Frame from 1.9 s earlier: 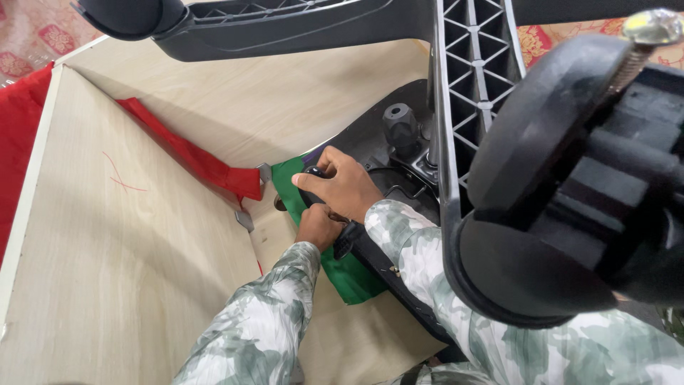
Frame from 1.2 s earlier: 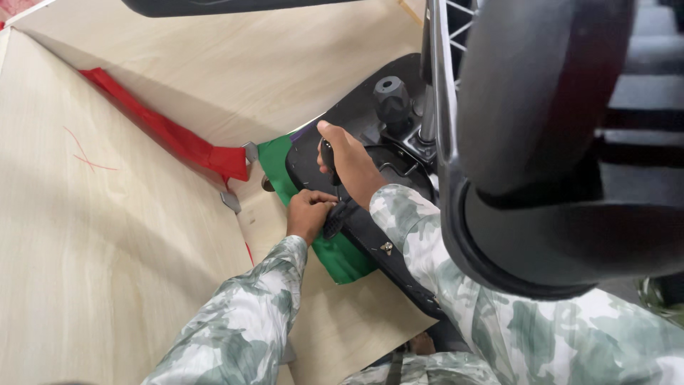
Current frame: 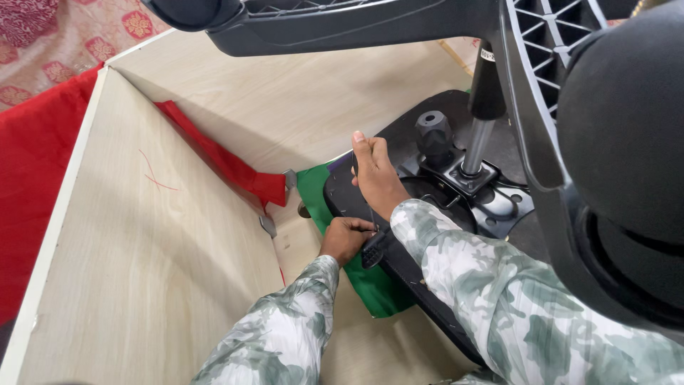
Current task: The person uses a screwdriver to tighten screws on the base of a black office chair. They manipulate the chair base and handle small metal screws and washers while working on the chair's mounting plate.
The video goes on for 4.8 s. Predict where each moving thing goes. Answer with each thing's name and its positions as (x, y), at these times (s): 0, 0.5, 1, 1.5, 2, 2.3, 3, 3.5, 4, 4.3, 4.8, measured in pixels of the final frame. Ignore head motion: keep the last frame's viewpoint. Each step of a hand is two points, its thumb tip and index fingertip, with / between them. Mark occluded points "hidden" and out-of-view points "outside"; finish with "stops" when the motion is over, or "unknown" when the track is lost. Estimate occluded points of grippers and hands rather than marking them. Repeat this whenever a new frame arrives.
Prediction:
black-handled screwdriver: (362, 188) (373, 192) (364, 169) (365, 190) (357, 177) (364, 184) (369, 184) (369, 190) (373, 191) (361, 187) (349, 183)
right hand: (358, 135)/(355, 153) (354, 152)/(361, 165) (364, 132)/(361, 151) (341, 167)/(355, 172) (353, 138)/(353, 171) (353, 144)/(351, 167) (344, 141)/(355, 172) (349, 155)/(364, 171) (353, 141)/(361, 173) (355, 146)/(342, 166) (330, 174)/(353, 178)

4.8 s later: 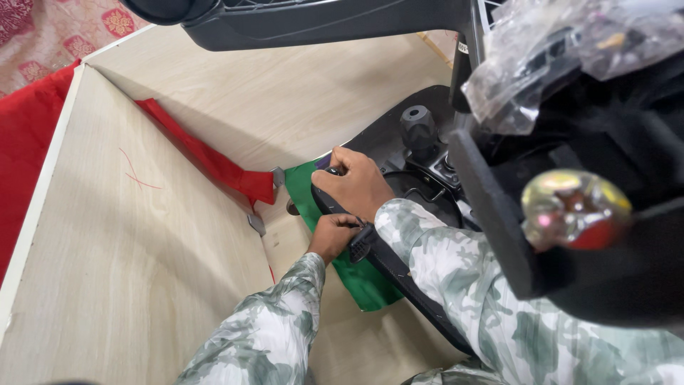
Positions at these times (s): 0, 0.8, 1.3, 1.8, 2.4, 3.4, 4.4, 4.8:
black-handled screwdriver: (340, 184) (349, 188) (360, 191) (325, 191) (341, 193) (353, 194) (343, 186) (361, 194)
right hand: (320, 176)/(343, 179) (335, 154)/(330, 170) (341, 157)/(335, 166) (315, 163)/(318, 186) (311, 175)/(336, 180) (337, 168)/(349, 185) (320, 175)/(329, 187) (343, 164)/(339, 177)

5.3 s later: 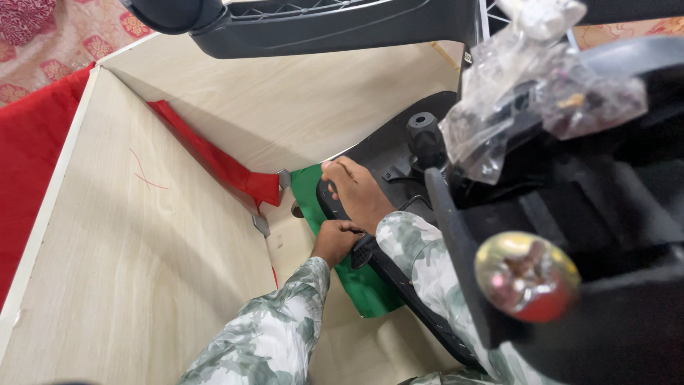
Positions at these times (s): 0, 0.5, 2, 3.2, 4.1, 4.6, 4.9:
black-handled screwdriver: (337, 190) (367, 189) (353, 194) (348, 188) (364, 189) (338, 189) (352, 189)
right hand: (326, 164)/(322, 176) (344, 146)/(351, 168) (333, 158)/(334, 175) (344, 155)/(334, 162) (340, 145)/(340, 164) (325, 164)/(325, 177) (330, 172)/(333, 181)

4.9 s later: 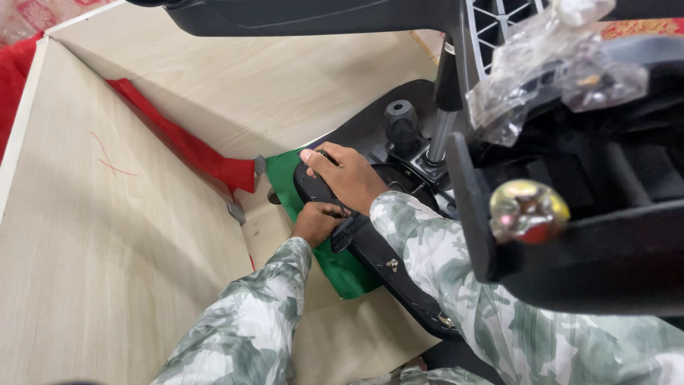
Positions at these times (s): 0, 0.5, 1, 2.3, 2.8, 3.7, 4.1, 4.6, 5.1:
black-handled screwdriver: (327, 173) (350, 187) hidden (316, 178) (333, 183) (327, 178) (330, 183) (329, 182) (325, 166)
left hand: (344, 219)/(348, 215) (344, 216)/(350, 211) (359, 197)/(360, 192) (346, 219)/(352, 215) stops
right hand: (303, 155)/(308, 164) (327, 157)/(332, 171) (325, 156)/(328, 173) (296, 143)/(300, 164) (306, 140)/(313, 162) (307, 135)/(307, 149) (303, 153)/(309, 161) (295, 146)/(305, 166) (290, 138)/(311, 169)

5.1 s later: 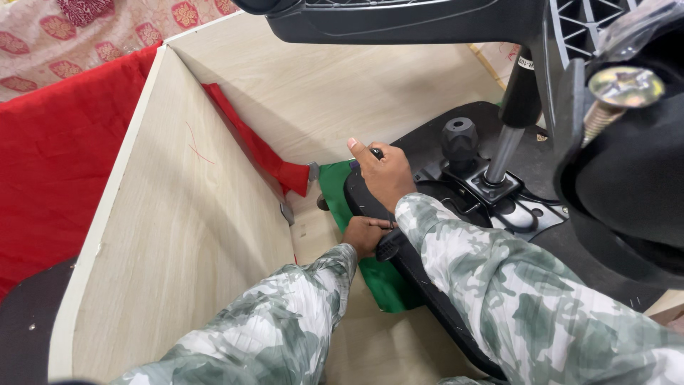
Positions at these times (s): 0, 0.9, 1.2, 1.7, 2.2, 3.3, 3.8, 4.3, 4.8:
black-handled screwdriver: (381, 171) (385, 176) (384, 187) (391, 170) (386, 186) (383, 162) (388, 185) (393, 173) (378, 175)
right hand: (351, 142)/(366, 173) (378, 134)/(377, 148) (370, 155)/(373, 167) (369, 143)/(371, 167) (368, 151)/(365, 169) (368, 132)/(378, 144) (372, 154)/(357, 160) (385, 135)/(380, 159) (355, 158)/(367, 168)

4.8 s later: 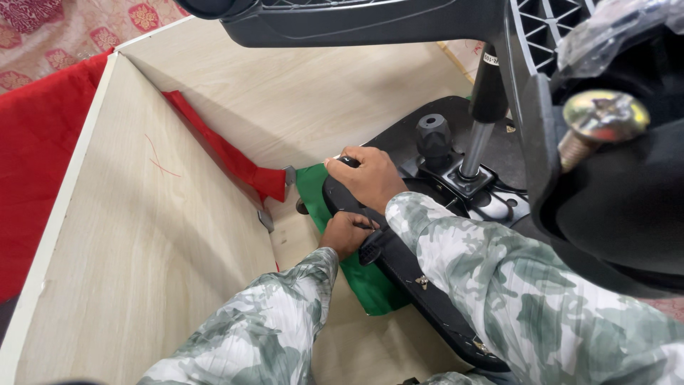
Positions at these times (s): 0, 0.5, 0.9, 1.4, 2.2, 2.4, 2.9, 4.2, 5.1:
black-handled screwdriver: (356, 180) (367, 175) (351, 179) (366, 171) (375, 187) (369, 184) (361, 190) stops
right hand: (331, 164)/(345, 173) (339, 144)/(356, 171) (329, 160)/(337, 179) (348, 139)/(354, 160) (354, 143)/(359, 163) (341, 137)/(353, 164) (337, 152)/(342, 173) (343, 149)/(354, 176) (346, 145)/(345, 160)

